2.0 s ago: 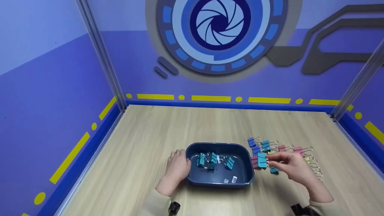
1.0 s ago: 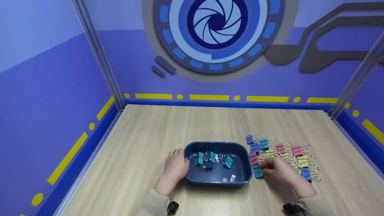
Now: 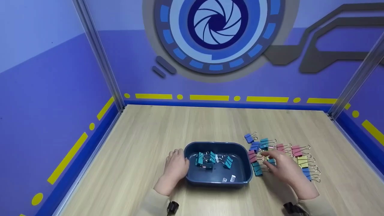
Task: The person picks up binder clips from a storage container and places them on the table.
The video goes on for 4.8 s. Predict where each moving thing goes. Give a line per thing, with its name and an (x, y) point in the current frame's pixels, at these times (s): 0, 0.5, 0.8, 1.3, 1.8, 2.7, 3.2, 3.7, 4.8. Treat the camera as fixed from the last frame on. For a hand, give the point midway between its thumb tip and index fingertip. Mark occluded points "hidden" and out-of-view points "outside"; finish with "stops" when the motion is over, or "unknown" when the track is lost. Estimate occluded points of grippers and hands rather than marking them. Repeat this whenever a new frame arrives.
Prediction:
teal binder clip: (229, 162) (229, 162) (230, 165) (229, 167) (222, 163) (220, 158) (226, 155) (247, 152) (275, 178)
right hand: (263, 160) (233, 161) (227, 160) (228, 160) (226, 160) (226, 159) (232, 157) (253, 154) (280, 180)

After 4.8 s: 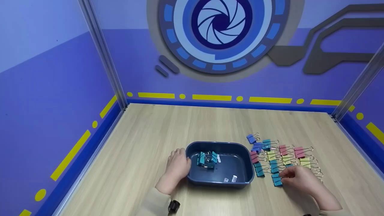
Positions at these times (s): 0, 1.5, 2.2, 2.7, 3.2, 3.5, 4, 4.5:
teal binder clip: (214, 157) (214, 157) (214, 157) (219, 160) (222, 164) stops
right hand: (282, 181) (248, 156) (218, 155) (218, 157) (227, 160) (225, 159) (225, 166) (224, 164)

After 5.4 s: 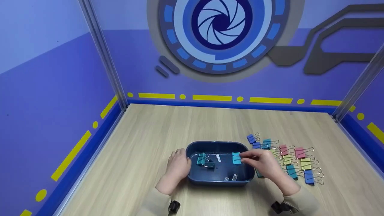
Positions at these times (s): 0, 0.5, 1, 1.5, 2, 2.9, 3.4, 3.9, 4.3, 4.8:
teal binder clip: (236, 158) (262, 164) (289, 180) (295, 185) (294, 182) hidden hidden hidden hidden hidden
right hand: (242, 159) (268, 166) (294, 182) (298, 185) (298, 180) (249, 141) (220, 144) (208, 152) (203, 158) (206, 162)

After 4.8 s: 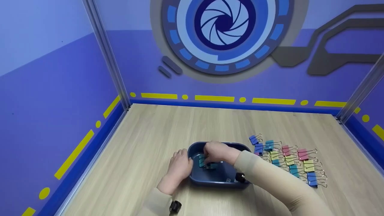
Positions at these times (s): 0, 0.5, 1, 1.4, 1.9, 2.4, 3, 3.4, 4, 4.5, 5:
teal binder clip: (202, 161) (199, 157) (200, 150) (207, 142) (230, 145) (259, 159) (301, 192) (312, 201) (313, 191) (314, 191) hidden
right hand: (208, 163) (204, 158) (206, 152) (212, 144) (236, 148) (264, 163) (305, 196) (317, 205) (320, 196) (301, 171) (248, 152)

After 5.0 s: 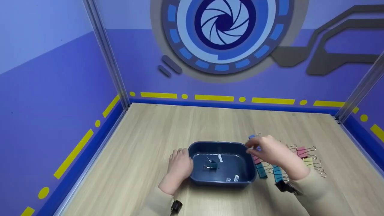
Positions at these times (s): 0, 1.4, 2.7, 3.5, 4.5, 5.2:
teal binder clip: (214, 166) (213, 165) (209, 164) (211, 167) (209, 159) (238, 156)
right hand: (248, 152) (210, 165) (214, 163) (215, 164) (214, 158) (245, 156)

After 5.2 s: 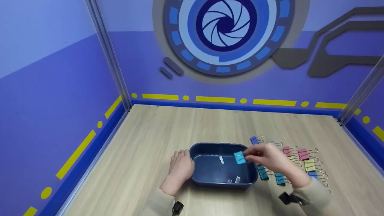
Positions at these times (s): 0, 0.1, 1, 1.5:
teal binder clip: (239, 158) (250, 160) (282, 191) (281, 191)
right hand: (246, 158) (256, 161) (289, 193) (287, 191)

